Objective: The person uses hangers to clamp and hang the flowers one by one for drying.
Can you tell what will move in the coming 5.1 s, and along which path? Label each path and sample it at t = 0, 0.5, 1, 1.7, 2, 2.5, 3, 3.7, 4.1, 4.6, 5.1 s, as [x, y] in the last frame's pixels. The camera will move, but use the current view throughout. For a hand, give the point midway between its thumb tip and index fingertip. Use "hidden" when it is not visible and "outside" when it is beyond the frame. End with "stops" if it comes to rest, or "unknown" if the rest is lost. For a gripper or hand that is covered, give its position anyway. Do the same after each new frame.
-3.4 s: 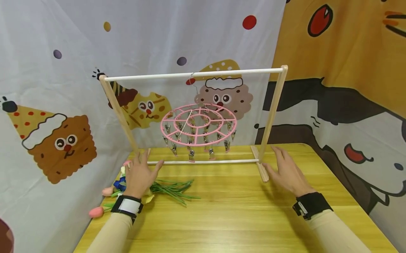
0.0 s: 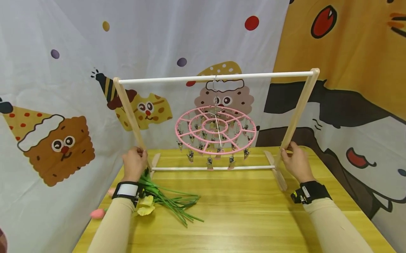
wooden rack with white rails: [216, 77] [219, 78] [222, 80] stops
pink round clip hanger: [216, 128] [223, 131] [220, 133] [225, 135] stops
left hand: [144, 152] [146, 154] [147, 156] [148, 158] [147, 158] [149, 161] [163, 177] [183, 213] [171, 213] [172, 210] [174, 199]
right hand: [286, 147] [289, 149] [293, 153] [297, 155] [297, 155] [297, 155] [300, 165] [279, 180] [270, 186] [260, 189] [257, 191]

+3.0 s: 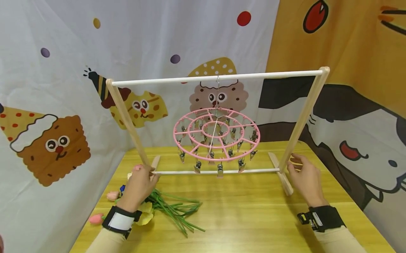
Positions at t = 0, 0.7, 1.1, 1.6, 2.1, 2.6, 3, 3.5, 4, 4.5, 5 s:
pink rose with thin stem: hidden [151, 181] [151, 181] [151, 181] [153, 181] [154, 179] [154, 175] [160, 161] [162, 148] [173, 159] [182, 167]
white tulip with green stem: hidden [166, 193] [166, 193] [166, 193] [165, 188] [172, 179] [174, 177] [184, 181] stops
left hand: [159, 174] [180, 209] [167, 209] [169, 207] [170, 196] [175, 182] [171, 173] [172, 153] [165, 136] [165, 138] [174, 151]
right hand: [294, 159] [273, 174] [264, 180] [255, 184] [252, 186] [252, 188] [250, 188] [247, 188] [244, 189] [242, 184] [232, 172]

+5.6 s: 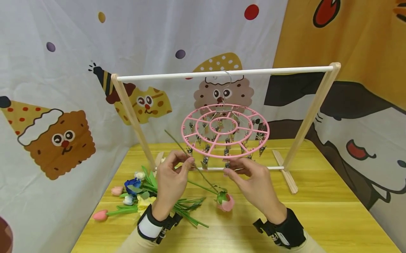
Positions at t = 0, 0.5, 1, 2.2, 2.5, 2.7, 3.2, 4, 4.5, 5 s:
pink rose with thin stem: [200, 172] [212, 177] [216, 176] [218, 175] [218, 175] [219, 175] [219, 172] [226, 172] [232, 169] [241, 168]
left hand: [194, 160] [204, 164] [208, 164] [209, 163] [209, 162] [209, 162] [211, 161] [209, 166] [206, 169] [202, 172]
right hand: [227, 169] [224, 169] [225, 167] [227, 166] [227, 167] [227, 167] [227, 166] [234, 165] [241, 165] [249, 162]

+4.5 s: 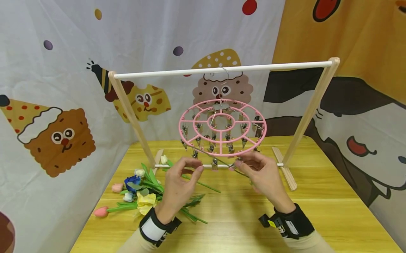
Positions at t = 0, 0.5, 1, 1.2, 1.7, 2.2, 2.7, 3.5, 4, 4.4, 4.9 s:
pink rose with thin stem: [230, 166] [238, 166] [244, 164] [247, 163] [250, 159] [254, 156] [255, 154] [253, 158] stops
white tulip with green stem: [198, 183] [198, 183] [198, 183] [198, 183] [189, 181] [188, 181] [190, 181] [191, 176] [188, 178] [185, 180] [184, 176]
left hand: [204, 166] [200, 169] [197, 173] [197, 175] [195, 179] [191, 180] [192, 178] [192, 174] stops
right hand: [239, 162] [247, 159] [253, 155] [255, 154] [260, 149] [263, 147] [265, 148] [261, 168] [249, 168] [246, 168] [245, 167]

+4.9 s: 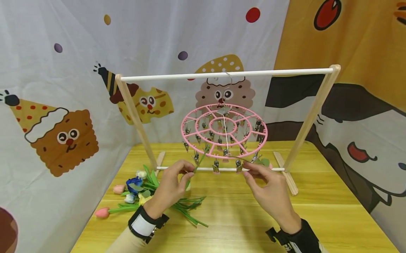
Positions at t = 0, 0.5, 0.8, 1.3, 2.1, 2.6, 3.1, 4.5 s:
white tulip with green stem: [195, 170] [192, 170] [194, 174] [200, 177] [211, 174] [218, 172] [220, 171] [225, 172]
left hand: [196, 173] [195, 170] [197, 169] [202, 169] [212, 172] [216, 171] [219, 170] [221, 173]
right hand: [247, 170] [245, 168] [242, 164] [238, 166] [234, 167] [235, 168] [234, 168] [238, 167]

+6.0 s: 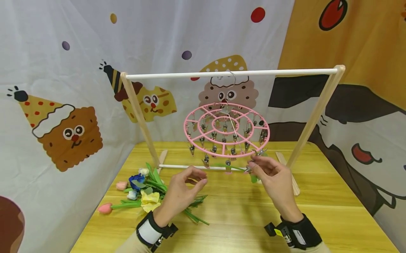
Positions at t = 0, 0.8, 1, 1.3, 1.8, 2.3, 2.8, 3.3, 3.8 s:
white tulip with green stem: [244, 169] [253, 165] [255, 163] [257, 161] [259, 160] [255, 163] stops
left hand: [209, 180] [200, 182] [198, 182] [195, 182] [191, 183] [186, 187] [182, 196] [177, 201] [178, 202]
right hand: [254, 162] [263, 157] [266, 155] [268, 152] [270, 150] [272, 160] [265, 175] [256, 183] [244, 186]

